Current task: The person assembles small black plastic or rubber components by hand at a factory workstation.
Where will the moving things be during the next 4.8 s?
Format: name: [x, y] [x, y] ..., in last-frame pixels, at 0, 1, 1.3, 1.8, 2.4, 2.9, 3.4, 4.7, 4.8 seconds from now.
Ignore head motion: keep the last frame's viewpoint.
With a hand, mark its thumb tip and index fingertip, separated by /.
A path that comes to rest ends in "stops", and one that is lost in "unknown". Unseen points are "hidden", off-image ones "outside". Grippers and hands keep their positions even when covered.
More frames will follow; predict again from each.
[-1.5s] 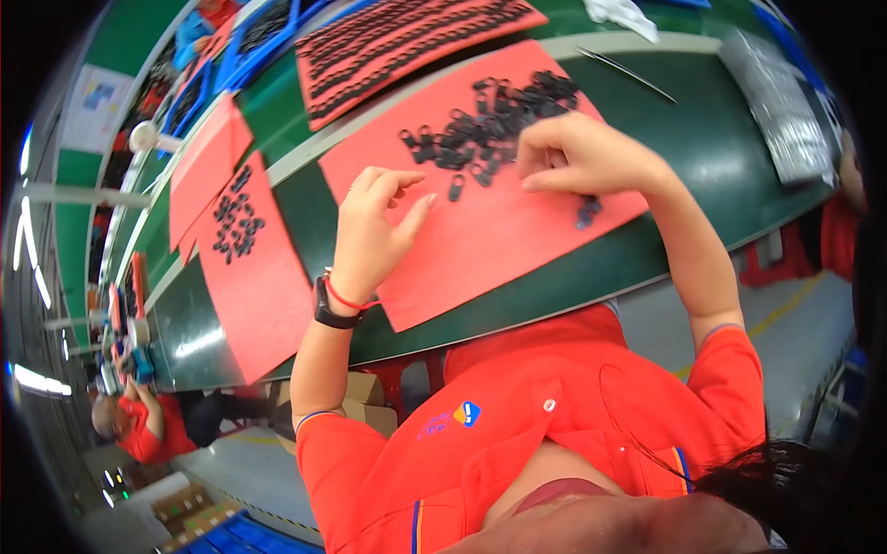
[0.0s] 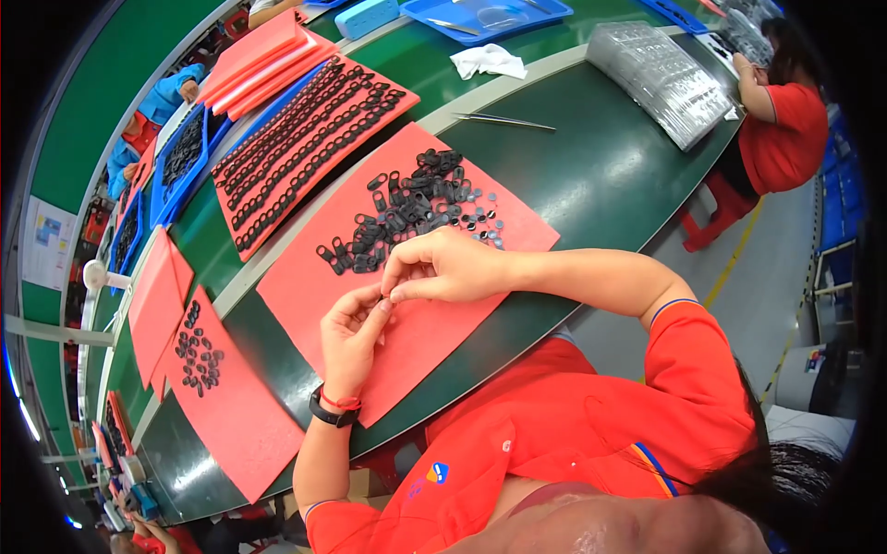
black oval plastic piece with ring hole: [385, 298] [392, 290] [392, 290] [392, 291] [394, 293] [396, 294] stops
right hand: [399, 297]/[393, 289] [404, 279]/[400, 272] [404, 274]/[406, 267] [401, 283]/[410, 275] [401, 283]/[409, 276] [403, 282]/[415, 275] [407, 283]/[416, 278] [411, 294]/[413, 286] [411, 294]/[415, 287]

